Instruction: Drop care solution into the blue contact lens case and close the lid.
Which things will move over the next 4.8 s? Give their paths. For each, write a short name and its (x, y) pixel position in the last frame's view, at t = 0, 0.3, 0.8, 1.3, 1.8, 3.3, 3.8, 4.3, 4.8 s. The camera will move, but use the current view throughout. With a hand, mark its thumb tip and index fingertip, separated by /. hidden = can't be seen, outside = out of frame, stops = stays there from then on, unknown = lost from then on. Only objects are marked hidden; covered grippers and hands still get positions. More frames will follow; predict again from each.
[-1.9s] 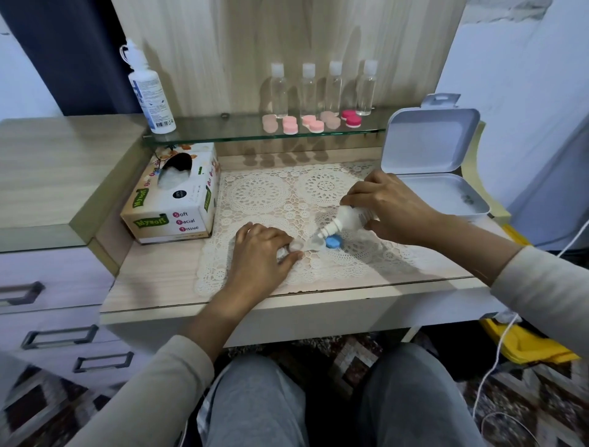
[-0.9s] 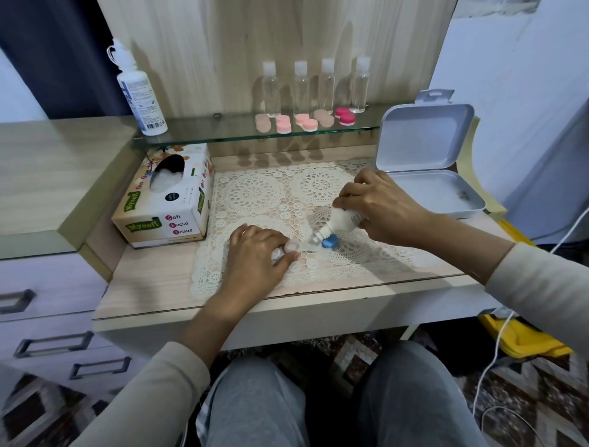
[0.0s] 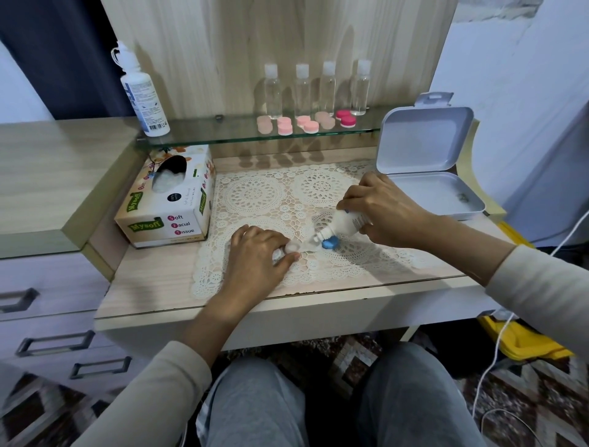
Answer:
small white solution bottle: (343, 224) (351, 223) (364, 221) (368, 223) (370, 224) (374, 221) (374, 222) (375, 221) (373, 175)
white bottle cap: hidden hidden hidden (246, 246) (335, 177) (395, 178) (393, 179) (392, 180) (384, 138)
left hand: (300, 252)/(290, 246) (298, 251)/(287, 244) (296, 245)/(283, 229) (239, 252)/(250, 216) (335, 191)/(322, 166) (384, 197)/(380, 161) (376, 195)/(380, 155) (370, 198)/(374, 158) (263, 222)/(264, 208)
right hand: (361, 221)/(336, 200) (359, 231)/(344, 199) (350, 233)/(360, 202) (352, 233)/(363, 204) (351, 233)/(361, 201) (352, 235)/(363, 200) (353, 234)/(363, 203) (353, 235)/(364, 202) (357, 183)/(371, 164)

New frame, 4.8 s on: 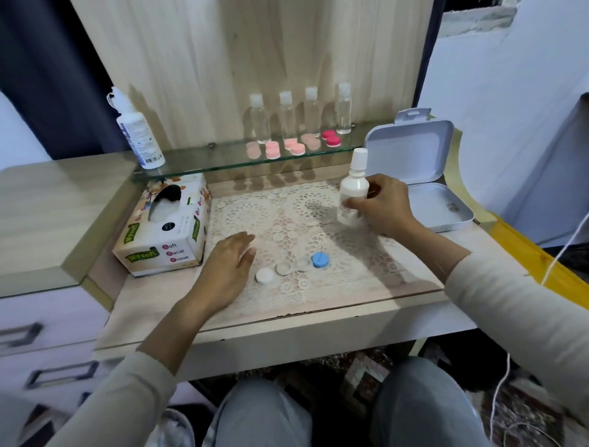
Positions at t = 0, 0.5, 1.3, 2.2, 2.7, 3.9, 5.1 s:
small white solution bottle: (353, 194) (346, 195) (278, 153) (182, 133) stops
white bottle cap: (359, 159) (348, 163) (277, 115) (169, 99) stops
white lens case lid: (265, 276) (265, 276) (265, 276) (265, 276) (265, 276) (265, 268) (284, 267)
left hand: (253, 245)/(254, 231) (235, 265)/(241, 246) (229, 267)/(228, 243) (209, 296)/(208, 278) (208, 294)/(207, 275) (272, 272)/(268, 258) (296, 272)/(290, 256)
right hand: (343, 201)/(356, 182) (338, 200)/(357, 182) (272, 162)/(287, 139) (177, 138)/(191, 123) (178, 142)/(199, 127) (297, 270)/(297, 251) (295, 267)/(296, 256)

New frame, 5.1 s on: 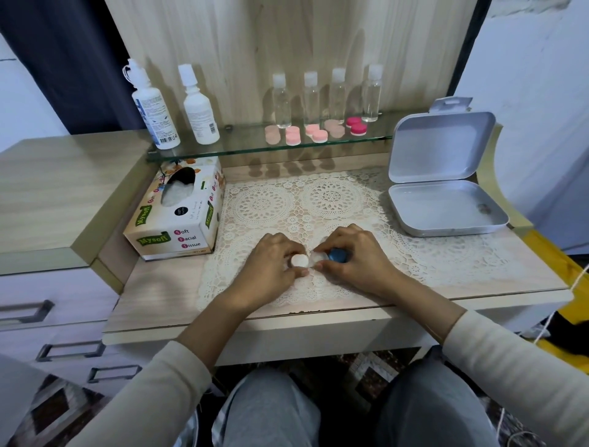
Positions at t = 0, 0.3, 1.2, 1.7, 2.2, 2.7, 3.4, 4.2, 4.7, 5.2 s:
clear contact lens case base: (310, 260) (310, 260) (311, 261) (310, 261) (309, 263) (311, 265) (311, 267) (311, 267) (348, 205) (377, 101)
white lens case lid: (299, 261) (299, 260) (300, 260) (300, 260) (300, 261) (301, 263) (302, 264) (302, 263) (341, 198) (373, 95)
blue lens case lid: (338, 255) (338, 255) (338, 255) (319, 257) (318, 259) (320, 263) (320, 264) (321, 268) (358, 207) (381, 99)
left hand: (312, 267)/(306, 249) (317, 265)/(298, 251) (308, 266)/(301, 246) (306, 265)/(300, 246) (306, 268)/(299, 249) (306, 268)/(299, 250) (310, 270)/(301, 252) (306, 270)/(303, 250) (313, 229)/(308, 216) (331, 215)/(321, 194)
right hand: (311, 262)/(313, 250) (311, 263)/(312, 250) (331, 261)/(324, 244) (318, 259)/(311, 253) (306, 266)/(327, 254) (318, 263)/(308, 254) (320, 262)/(316, 262) (320, 266)/(314, 260) (355, 205)/(349, 198) (380, 95)/(385, 96)

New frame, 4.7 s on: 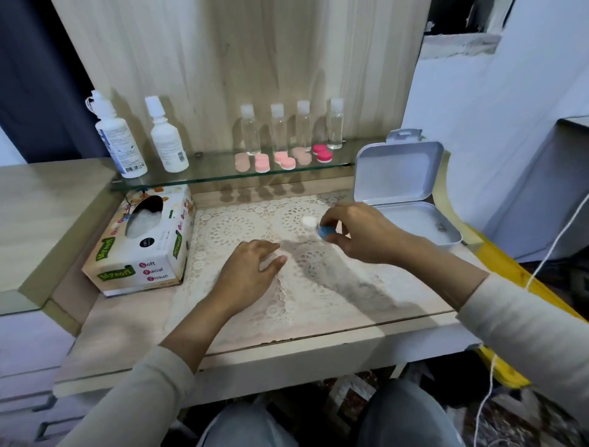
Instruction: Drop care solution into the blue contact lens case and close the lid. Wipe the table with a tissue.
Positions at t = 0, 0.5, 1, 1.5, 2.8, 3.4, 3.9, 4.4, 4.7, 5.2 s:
clear contact lens case base: (318, 229) (340, 130) hidden hidden (340, 153) stops
white lens case lid: (310, 222) (337, 125) hidden hidden (339, 147) stops
blue lens case lid: (326, 231) (344, 130) (343, 142) (342, 154) stops
white tissue: hidden hidden hidden hidden (156, 214) (151, 215) (184, 194) (260, 266) (274, 265) (305, 240)
left hand: (285, 254)/(280, 241) (302, 238)/(293, 217) (302, 237)/(293, 216) (292, 236)/(284, 218) (157, 223)/(163, 215) (148, 212)/(151, 213) (177, 175)/(177, 165) (259, 257)/(257, 249) (260, 264)/(258, 261) (244, 266)/(243, 254)
right hand: (323, 229)/(318, 222) (342, 125)/(347, 126) (345, 149)/(351, 140) (331, 141)/(339, 138) (269, 268)/(267, 252) (266, 268)/(266, 251) (259, 231)/(261, 224) (271, 258)/(272, 253) (289, 256)/(286, 250) (328, 250)/(314, 245)

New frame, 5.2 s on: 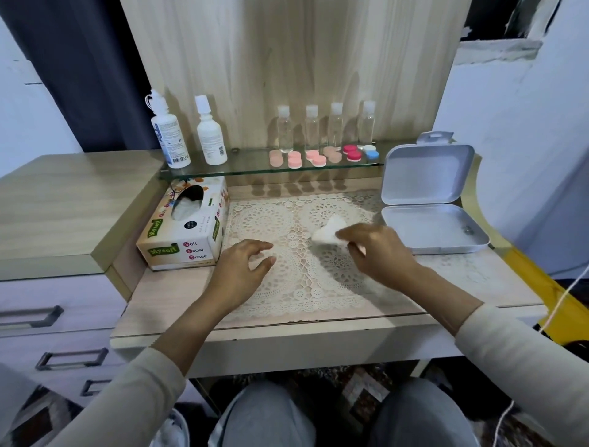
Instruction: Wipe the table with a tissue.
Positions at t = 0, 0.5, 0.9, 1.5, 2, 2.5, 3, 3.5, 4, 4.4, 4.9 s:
white tissue: (331, 233) (333, 247) (308, 213) (267, 269) (266, 261) (314, 229) (290, 226) (331, 269) (327, 218) (278, 249) (350, 245)
white lace table mat: (303, 250) (303, 250) (303, 250) (305, 270) (306, 269) (303, 253) stops
left hand: (275, 253)/(273, 242) (261, 272)/(253, 246) (246, 265)/(244, 245) (254, 264)/(248, 248) (249, 261)/(243, 262) (253, 257)/(243, 239) (249, 253)/(244, 233) stops
right hand: (354, 243)/(340, 238) (313, 288)/(323, 247) (281, 236)/(299, 214) (258, 332)/(255, 276) (255, 303)/(258, 266) (302, 252)/(307, 230) (267, 254)/(280, 230) (323, 316)/(322, 268) (296, 240)/(318, 217) (254, 301)/(265, 256) (336, 278)/(338, 245)

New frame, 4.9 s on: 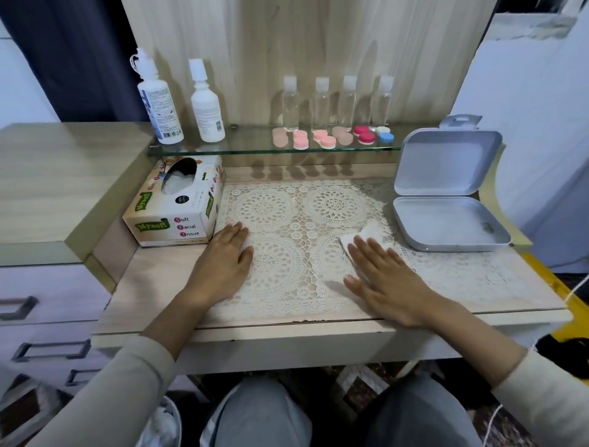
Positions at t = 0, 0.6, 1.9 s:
white tissue: (362, 239) (279, 235) outside
small round waste bin: (161, 425) (161, 425) outside
left hand: (251, 243)/(246, 221) (248, 241)/(247, 219) outside
right hand: (348, 277)/(347, 236) (266, 267)/(264, 238) (116, 442)/(112, 443)

